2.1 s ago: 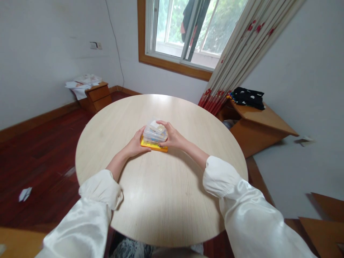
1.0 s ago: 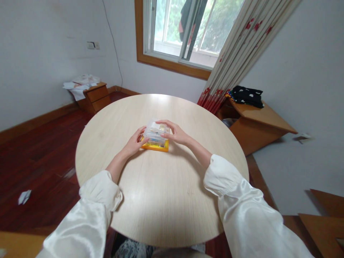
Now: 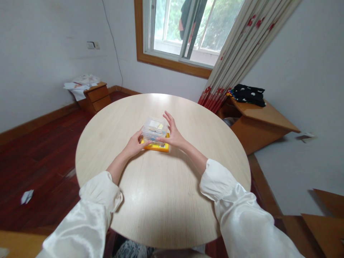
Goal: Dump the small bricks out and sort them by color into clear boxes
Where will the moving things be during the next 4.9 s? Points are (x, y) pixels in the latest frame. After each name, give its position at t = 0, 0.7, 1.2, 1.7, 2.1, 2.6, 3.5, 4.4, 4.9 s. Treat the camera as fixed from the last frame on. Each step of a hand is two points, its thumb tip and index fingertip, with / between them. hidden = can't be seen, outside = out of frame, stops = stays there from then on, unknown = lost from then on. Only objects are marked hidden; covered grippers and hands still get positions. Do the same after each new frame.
yellow cardboard box: (156, 146) (156, 146) (155, 145) (174, 140) (203, 138) (215, 140) stops
small clear plastic box: (156, 125) (156, 125) (156, 125) (176, 123) (210, 123) (219, 124) stops
clear hinged plastic box: (155, 130) (155, 130) (155, 130) (175, 127) (208, 127) (219, 128) stops
clear hinged plastic box: (155, 135) (155, 136) (154, 136) (174, 132) (206, 132) (217, 133) stops
clear hinged plastic box: (155, 141) (155, 141) (154, 140) (173, 136) (204, 135) (214, 137) stops
left hand: (152, 141)/(151, 129) (151, 142)/(148, 129) (150, 148)/(145, 125) (148, 144)/(141, 125) (141, 135)/(138, 133) (143, 135)/(141, 132) (160, 149)/(158, 135) (136, 130)/(133, 140) (125, 129)/(123, 138)
right hand: (156, 140)/(163, 112) (160, 144)/(163, 120) (162, 156)/(168, 123) (178, 150)/(186, 124) (204, 147)/(219, 128) (225, 140)/(244, 129) (167, 146)/(167, 135) (177, 139)/(174, 140) (216, 130)/(225, 122)

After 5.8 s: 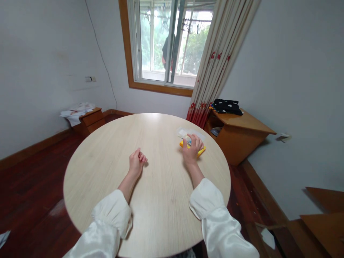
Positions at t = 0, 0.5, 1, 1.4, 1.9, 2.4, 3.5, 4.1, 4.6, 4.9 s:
small clear plastic box: (184, 135) (148, 151) (149, 153) (149, 152) (155, 153) (158, 151) (134, 143) stops
small cream bricks: hidden (148, 151) (148, 152) (149, 152) (155, 155) (156, 159) hidden (153, 156) (152, 160) (151, 160)
left hand: (140, 148)/(140, 156) (142, 147)/(151, 147) (146, 148)/(152, 149) (145, 147)/(150, 146) (151, 150)/(151, 144) (153, 156)/(153, 148) (125, 144)/(131, 143) (123, 146)/(129, 144) stops
right hand: (186, 140)/(186, 136) (150, 155)/(151, 150) (151, 157)/(148, 150) (154, 154)/(150, 147) (162, 152)/(157, 146) (165, 151)/(160, 143) unknown

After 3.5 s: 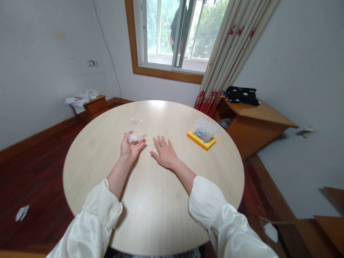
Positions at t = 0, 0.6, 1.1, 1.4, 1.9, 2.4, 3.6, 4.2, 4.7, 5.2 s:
small clear plastic box: (136, 131) (134, 131) (133, 132) (133, 132) (128, 133) (131, 134) stops
clear hinged plastic box: (205, 127) (205, 127) (205, 127) (205, 127) (205, 127) (205, 127) (172, 130) (154, 142) (158, 145) (159, 141)
left hand: (126, 132)/(133, 131) (124, 134)/(131, 132) (123, 134)/(130, 133) (123, 134)/(131, 132) (118, 134)/(127, 133) (127, 137)/(123, 133) (145, 137)/(144, 134) (156, 141)/(156, 138) (159, 141)/(158, 138) (154, 140)/(153, 134)

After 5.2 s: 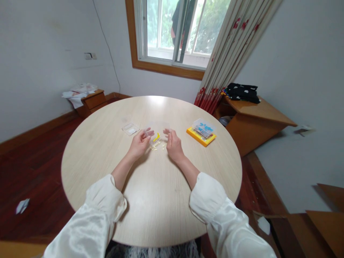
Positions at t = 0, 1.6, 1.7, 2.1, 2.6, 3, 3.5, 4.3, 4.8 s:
clear hinged plastic box: (158, 137) (119, 121) (109, 120) (106, 133) (111, 133) (116, 132) (109, 133) stops
clear hinged plastic box: (204, 128) (204, 128) (204, 128) (204, 128) (204, 128) (203, 127) (155, 135) (151, 137) (154, 136)
small yellow bricks: (157, 138) (149, 148) (147, 150) (148, 149) (150, 147) stops
small blue bricks: (204, 128) (204, 128) (204, 128) (204, 128) (204, 128) (204, 127) (155, 134) (153, 144) (153, 143)
left hand: (153, 136)/(152, 129) (117, 124)/(112, 122) (109, 127)/(99, 124) (108, 136)/(93, 132) unknown
right hand: (169, 134)/(164, 130) (154, 145)/(151, 137) (145, 154)/(144, 141) (141, 159)/(142, 146) (192, 128)/(200, 119) (200, 128)/(206, 124) (158, 137)/(157, 130) (156, 141)/(152, 140) (162, 137)/(158, 135)

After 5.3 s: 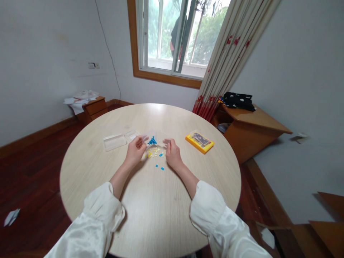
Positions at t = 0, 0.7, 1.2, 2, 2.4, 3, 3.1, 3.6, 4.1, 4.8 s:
clear hinged plastic box: (154, 142) (157, 141) (132, 129) (132, 129) (132, 128) (137, 131) (138, 131) (153, 145) (168, 133) (168, 133)
small blue bricks: (153, 142) (152, 152) (149, 152) (153, 150) (149, 151) (149, 151) (152, 153) stops
left hand: (148, 144)/(147, 137) (149, 146)/(149, 138) (130, 134)/(124, 132) (129, 134)/(123, 132) (129, 135)/(123, 132) (137, 137)/(132, 135) (138, 139)/(134, 137) (147, 142)/(145, 139) (139, 145)/(139, 141) (138, 143)/(138, 139)
right hand: (168, 144)/(164, 141) (170, 142)/(166, 139) (151, 157)/(152, 146) (143, 163)/(146, 149) (149, 158)/(152, 146) (153, 154)/(156, 142) (153, 152)/(154, 140) (158, 147)/(158, 149) (171, 139)/(169, 139) (194, 139)/(203, 132)

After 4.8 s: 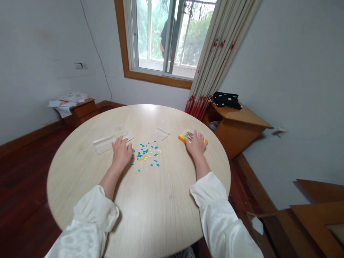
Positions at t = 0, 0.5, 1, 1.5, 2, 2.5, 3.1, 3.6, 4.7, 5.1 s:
clear hinged plastic box: (191, 136) (152, 142) (144, 146) (146, 148) (147, 142) (151, 140) (149, 138) (127, 129) stops
small brown bricks: (190, 136) (154, 143) (144, 145) (146, 149) (147, 141) (146, 147) (145, 151) (142, 150) (147, 148) (143, 150)
left hand: (131, 144)/(131, 140) (148, 144)/(147, 141) (149, 146)/(147, 143) (148, 145)/(147, 142) (141, 141)/(140, 137) (139, 144)/(141, 139) (139, 144)/(140, 137) (122, 136)/(119, 136) stops
right hand: (186, 138)/(194, 130) (153, 145)/(155, 134) (147, 149)/(145, 141) (153, 145)/(148, 143) (160, 141)/(155, 138) (163, 142)/(158, 140) (163, 140)/(162, 136) (142, 162)/(140, 150) (138, 165)/(138, 150) (143, 160)/(145, 148)

